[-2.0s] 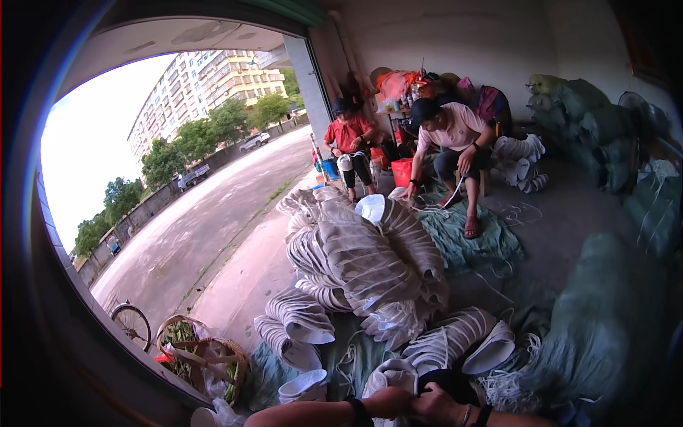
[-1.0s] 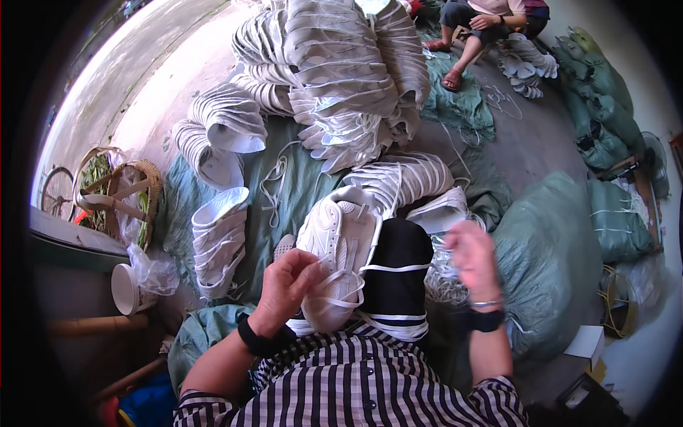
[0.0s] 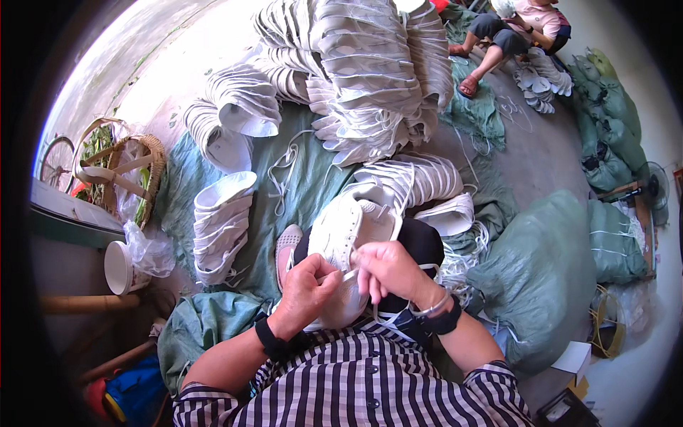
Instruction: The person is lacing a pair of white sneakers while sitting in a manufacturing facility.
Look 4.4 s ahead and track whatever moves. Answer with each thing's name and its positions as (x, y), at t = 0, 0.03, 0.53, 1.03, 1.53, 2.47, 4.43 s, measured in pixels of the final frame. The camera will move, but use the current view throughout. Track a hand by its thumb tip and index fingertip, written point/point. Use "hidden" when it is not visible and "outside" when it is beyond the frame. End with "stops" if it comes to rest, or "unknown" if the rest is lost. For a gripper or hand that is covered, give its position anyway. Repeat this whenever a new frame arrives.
white sneaker upper: (348, 248) (348, 247) (348, 245) (351, 242) (350, 237) (356, 267) (356, 267)
white shoelace: (351, 273) (352, 273) (351, 268) (414, 268) (416, 267) (395, 236) (509, 236)
left hand: (337, 273)/(332, 275) (337, 273)/(332, 276) (340, 274)/(333, 275) (345, 269)/(345, 251) (350, 271)/(345, 264) (384, 221)/(391, 224) (420, 253)/(416, 261)
right hand: (362, 245)/(361, 263) (359, 252)/(359, 271) (358, 257)/(349, 267) (351, 269)/(357, 274) (354, 263)/(359, 259) (417, 208)/(418, 204) (653, 165)/(646, 145)

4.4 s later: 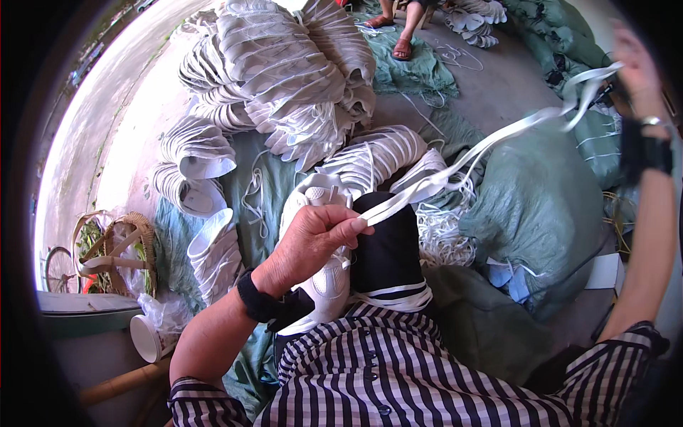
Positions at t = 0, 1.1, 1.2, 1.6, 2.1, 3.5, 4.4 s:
white sneaker upper: (318, 262) (318, 244) (318, 240) (319, 239) (319, 239) (316, 248) (314, 188)
white shoelace: (448, 173) (354, 227) (347, 239) (347, 237) (358, 226) (355, 173) hidden
left hand: (364, 224)/(370, 233) (317, 266)/(312, 260) (320, 266)/(318, 259) (331, 260)/(330, 253) (334, 271)/(330, 264) (328, 283)/(321, 281) (306, 245)/(311, 232)
right hand: (592, 37)/(575, 20) (353, 255)/(349, 252) (347, 259)/(340, 243) (348, 262)/(352, 251) (359, 248)/(358, 251) (362, 95)/(382, 120) (313, 255)/(331, 237)

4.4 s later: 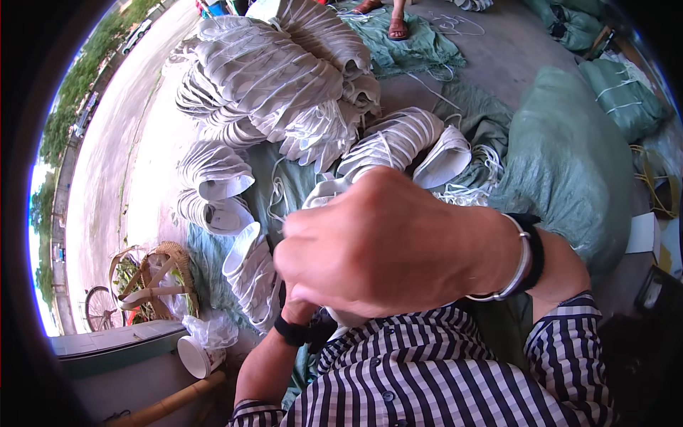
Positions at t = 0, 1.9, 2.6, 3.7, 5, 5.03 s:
white sneaker upper: (326, 194) (340, 256) (340, 256) (344, 255) stops
left hand: (324, 257)/(328, 242) (245, 256)/(249, 256) (298, 266)/(306, 264) (323, 269)/(325, 277) (321, 259)/(330, 249) (319, 259)/(328, 249)
right hand: (315, 283)/(328, 263) (500, 204)/(497, 191) (381, 257)/(382, 255) (376, 257)/(382, 254) (373, 254)/(370, 248) (372, 253)/(370, 248)

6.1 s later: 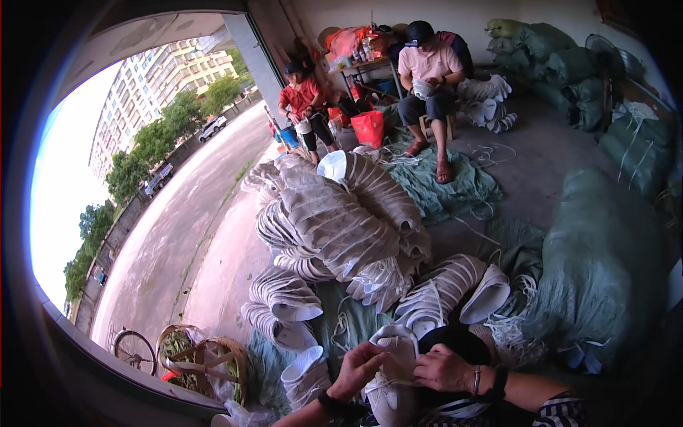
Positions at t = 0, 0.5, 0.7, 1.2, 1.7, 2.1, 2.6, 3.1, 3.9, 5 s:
white shoelace: (397, 382) (389, 377) (386, 375) (405, 369) (414, 375) (406, 371) (409, 374) (402, 378) stops
left hand: (393, 361)/(391, 356) (387, 366)/(386, 362) (301, 335)/(305, 337) (236, 350)/(235, 342) (388, 388)/(401, 379) (377, 374)/(378, 371) (382, 385)/(375, 376) (375, 380)/(370, 380) (326, 356)/(326, 353) (352, 370)/(346, 352)
right hand: (420, 379)/(418, 376) (385, 382)/(388, 374) (434, 359)/(426, 362) (603, 251)/(596, 250) (420, 358)/(425, 365) (429, 347)/(432, 352) (480, 325)/(481, 329) (426, 393)/(428, 392) (423, 379)/(419, 373) (444, 350)/(441, 342)

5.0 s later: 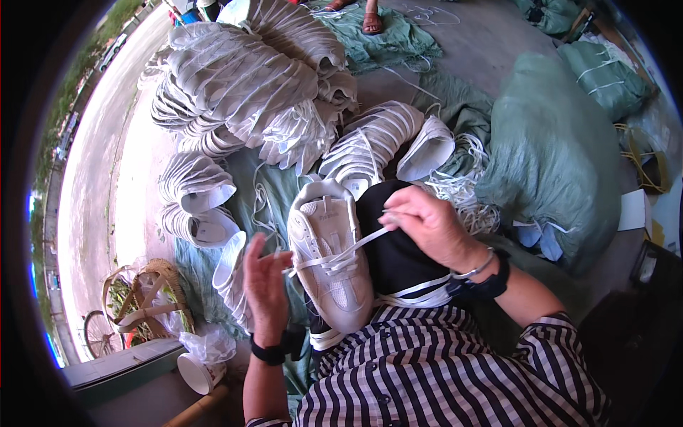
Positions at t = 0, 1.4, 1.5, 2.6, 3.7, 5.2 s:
white shoelace: (339, 257) (337, 263) (337, 262) hidden (335, 257) (345, 245)
left hand: (277, 260)/(264, 237) (310, 261)/(305, 268) (311, 261)/(303, 267) (329, 248)/(337, 235) (268, 227)/(296, 231) (317, 268)/(312, 263)
right hand: (394, 215)/(388, 204) (362, 244)/(354, 232) (363, 245)/(353, 232) (352, 245)/(353, 244) (428, 183)/(417, 204) (424, 181)/(426, 183)

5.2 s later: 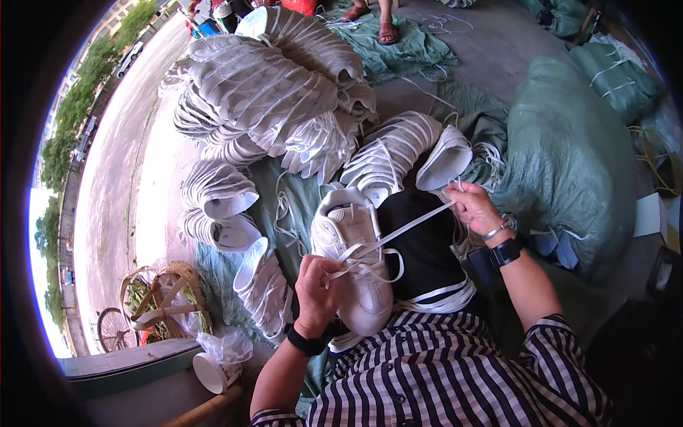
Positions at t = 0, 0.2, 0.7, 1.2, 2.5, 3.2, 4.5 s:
white shoelace: (366, 251) (369, 254) (373, 251) (365, 249) (350, 256) (354, 259) (357, 262)
left hand: (338, 272)/(334, 267) (341, 278)/(340, 264) (343, 281)/(346, 273) (339, 272)/(338, 271) (263, 242)/(263, 236) (232, 272)/(238, 270) (315, 261)/(325, 268)
right hand: (442, 190)/(444, 192) (434, 197)/(430, 201) (433, 194)/(425, 204) (456, 176)/(447, 179) (386, 245)/(403, 255) (426, 258)/(429, 265) (383, 246)/(386, 244)

